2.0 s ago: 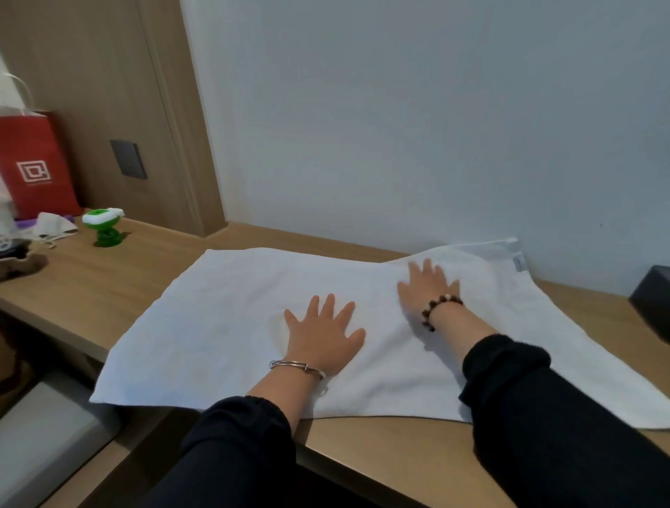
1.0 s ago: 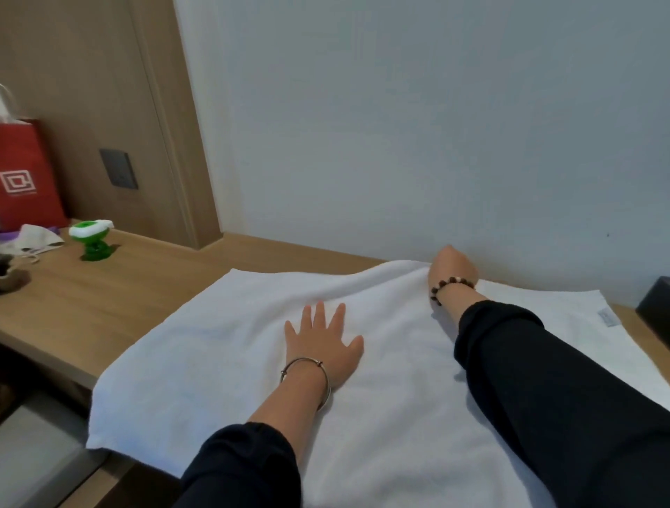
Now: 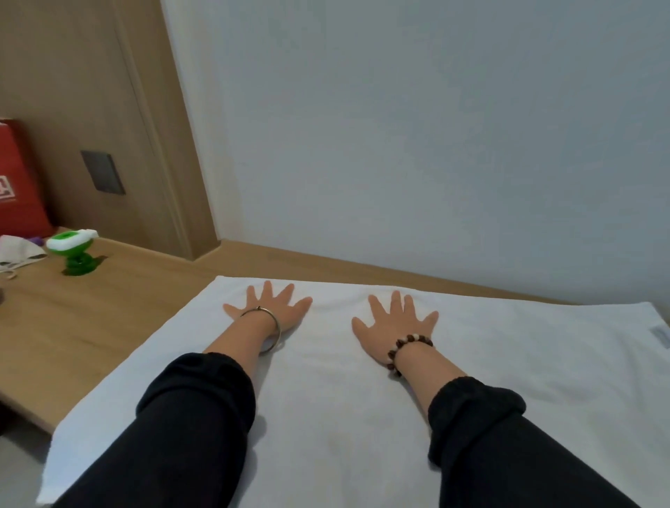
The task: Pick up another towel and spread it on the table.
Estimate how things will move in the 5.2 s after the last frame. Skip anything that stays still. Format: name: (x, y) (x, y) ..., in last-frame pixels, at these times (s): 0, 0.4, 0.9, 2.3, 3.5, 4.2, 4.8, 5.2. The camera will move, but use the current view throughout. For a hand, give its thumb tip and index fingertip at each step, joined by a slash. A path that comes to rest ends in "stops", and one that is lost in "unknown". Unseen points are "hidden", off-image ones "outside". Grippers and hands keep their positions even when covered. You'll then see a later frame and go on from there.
white towel: (372, 382) (370, 372) (405, 385) (493, 412) (389, 438) (392, 422) (391, 418) (394, 425)
left hand: (309, 298)/(291, 283) (297, 290)/(288, 274) (199, 362)/(207, 344) (416, 384)/(395, 372) (354, 371)/(353, 337) (356, 358)/(352, 323) (355, 354)/(351, 320) (351, 349)/(346, 318)
right hand: (356, 318)/(372, 293) (352, 310)/(370, 287) (281, 350)/(296, 318) (490, 303)/(501, 288) (464, 293)/(466, 307) (479, 305)/(476, 261) (471, 328)/(476, 309) (517, 357)/(518, 381)

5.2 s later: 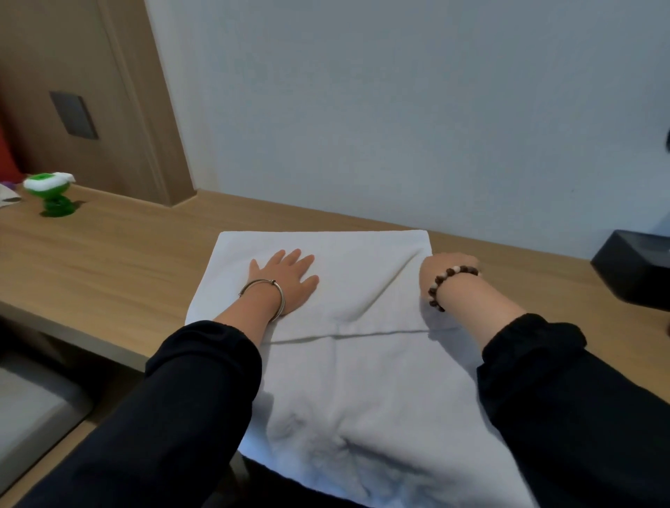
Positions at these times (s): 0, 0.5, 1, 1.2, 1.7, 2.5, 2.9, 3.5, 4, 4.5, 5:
white towel: (345, 330) (342, 330) (339, 331) (337, 332) (341, 325) (347, 307) (346, 309) (345, 326) (343, 273) (342, 276) (342, 288)
left hand: (313, 274)/(310, 252) (309, 273)/(307, 252) (308, 273)/(305, 253) (312, 283)/(308, 260) (320, 298)/(317, 269) (318, 268)/(316, 262) (283, 259)/(286, 261) (291, 352)/(287, 322) (297, 283)/(289, 258) (285, 283)/(292, 270) (236, 270)/(259, 267)
right hand: (440, 275)/(440, 292) (457, 281)/(462, 286) (363, 287)/(370, 267) (364, 290)/(371, 266) (367, 279)/(372, 259) (366, 255)/(367, 239) (387, 262)/(386, 264) (375, 348)/(383, 303) (372, 283)/(379, 258) (406, 280)/(391, 258) (443, 282)/(404, 264)

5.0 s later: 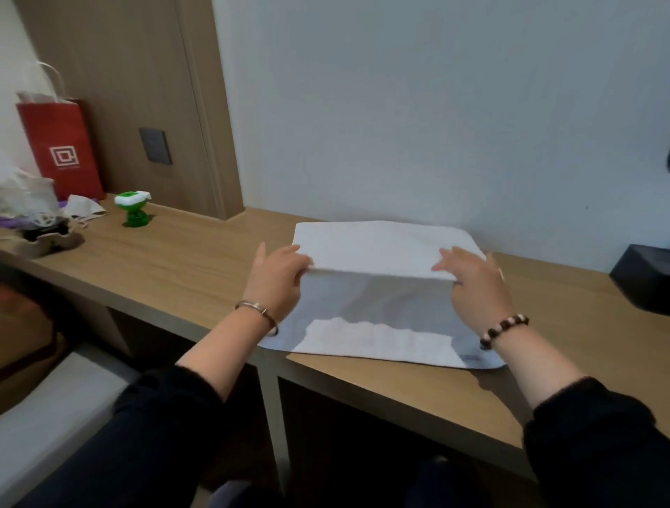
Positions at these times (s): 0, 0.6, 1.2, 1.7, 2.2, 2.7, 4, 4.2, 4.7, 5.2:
white towel: (379, 285) (375, 272) (376, 272) (377, 274) (378, 274) (367, 269) (367, 269) (366, 268) (370, 271) (373, 277)
left hand: (292, 267)/(310, 266) (338, 308)/(346, 284) (333, 311)/(339, 313) (351, 319)/(345, 322) (339, 331)/(337, 334) (371, 298)/(375, 289) (378, 313)/(379, 309) (372, 314)/(370, 319) (393, 319)/(389, 325) (335, 314)/(338, 312)
right hand: (466, 282)/(432, 266) (434, 299)/(423, 278) (387, 306)/(380, 294) (406, 318)/(404, 321) (405, 314)/(403, 320) (436, 283)/(430, 286) (475, 320)/(481, 325) (477, 322)/(482, 326) (444, 301)/(444, 311) (349, 294)/(354, 276)

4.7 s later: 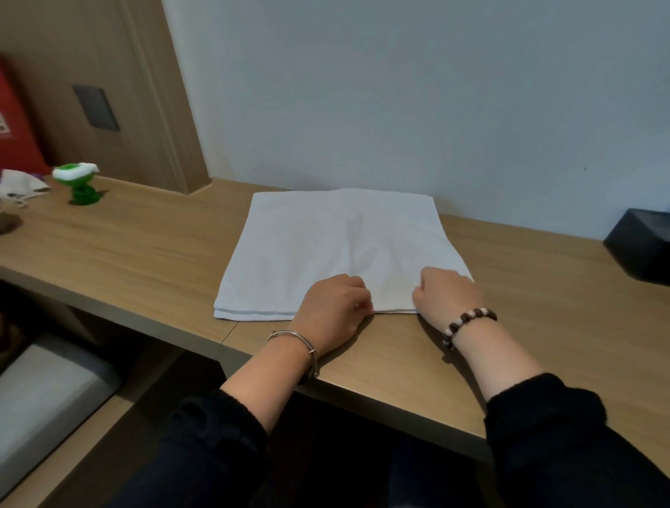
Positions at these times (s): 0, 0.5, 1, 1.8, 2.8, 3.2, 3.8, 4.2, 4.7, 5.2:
white towel: (345, 249) (348, 255) (356, 256) (351, 256) (345, 269) (343, 269) (340, 296) (327, 291) stops
left hand: (370, 302)/(366, 309) (305, 300)/(310, 297) (235, 309)/(244, 311) (250, 319)/(246, 321) (305, 272)/(307, 255) (328, 291)/(324, 263) (359, 254)/(347, 236) (353, 263)/(347, 242) stops
right hand: (427, 280)/(428, 291) (323, 275)/(330, 254) (325, 276)/(330, 254) (305, 314)/(310, 309) (337, 286)/(337, 283) (361, 258)/(368, 265) (444, 213)/(425, 208) (452, 271)/(436, 246) (470, 252)/(463, 257) (454, 255)/(453, 260)

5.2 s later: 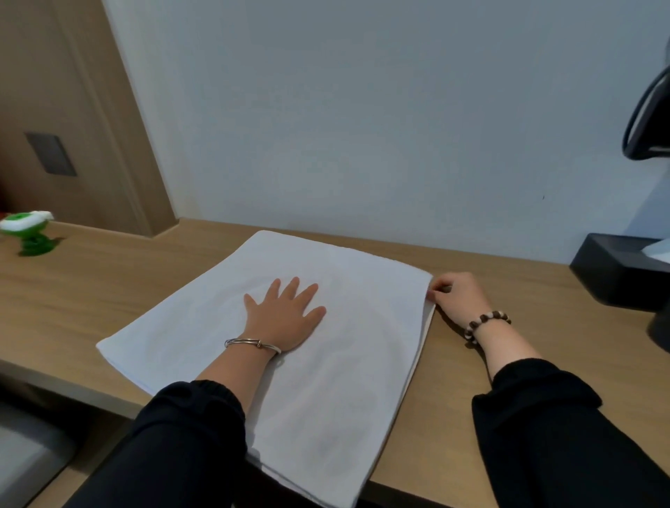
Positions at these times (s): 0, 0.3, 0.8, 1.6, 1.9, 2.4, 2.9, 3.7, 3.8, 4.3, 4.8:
white towel: (296, 337) (297, 336) (297, 337) (300, 337) (301, 338) (303, 337) (309, 323) (303, 319) (303, 319) (313, 325) (333, 343)
left hand: (321, 304)/(315, 281) (320, 304)/(315, 281) (320, 305)/(314, 280) (315, 301)/(305, 278) (315, 297)/(301, 275) (316, 298)/(302, 275) (321, 291)/(307, 270) (387, 448)/(408, 398) (387, 448)/(410, 399) (331, 332)/(328, 327) (305, 316)/(301, 292)
right hand: (425, 289)/(426, 295) (442, 295)/(432, 274) (442, 273)/(436, 272) (391, 288)/(404, 271) (387, 283)/(408, 271) (395, 282)/(416, 266) (372, 289)/(384, 270) (383, 279)/(383, 279) (384, 284)/(382, 277) (393, 298)/(379, 279) (356, 300)/(358, 280)

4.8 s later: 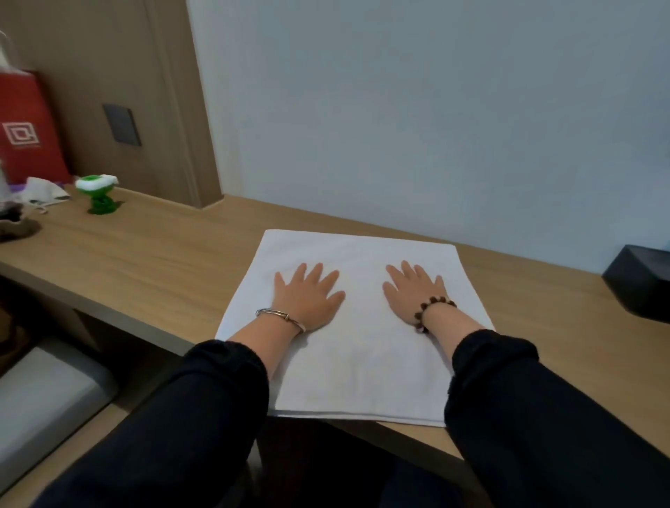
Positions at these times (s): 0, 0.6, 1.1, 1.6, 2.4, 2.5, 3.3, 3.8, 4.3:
white towel: (361, 319) (360, 323) (365, 326) (359, 328) (347, 326) (353, 325) (383, 336) (371, 339) (361, 335)
left hand: (340, 291)/(336, 270) (332, 326)/(331, 294) (308, 335)/(306, 303) (326, 269)/(321, 252) (274, 245)/(263, 226) (294, 242)/(290, 224) (316, 264)/(311, 273) (323, 281)/(315, 261) (297, 260)/(290, 241)
right hand: (387, 283)/(389, 266) (371, 306)/(380, 283) (407, 313)/(414, 292) (367, 270)/(377, 254) (412, 250)/(429, 241) (411, 251)/(422, 236) (381, 299)/(350, 278) (402, 278)/(411, 262) (426, 260)/(428, 248)

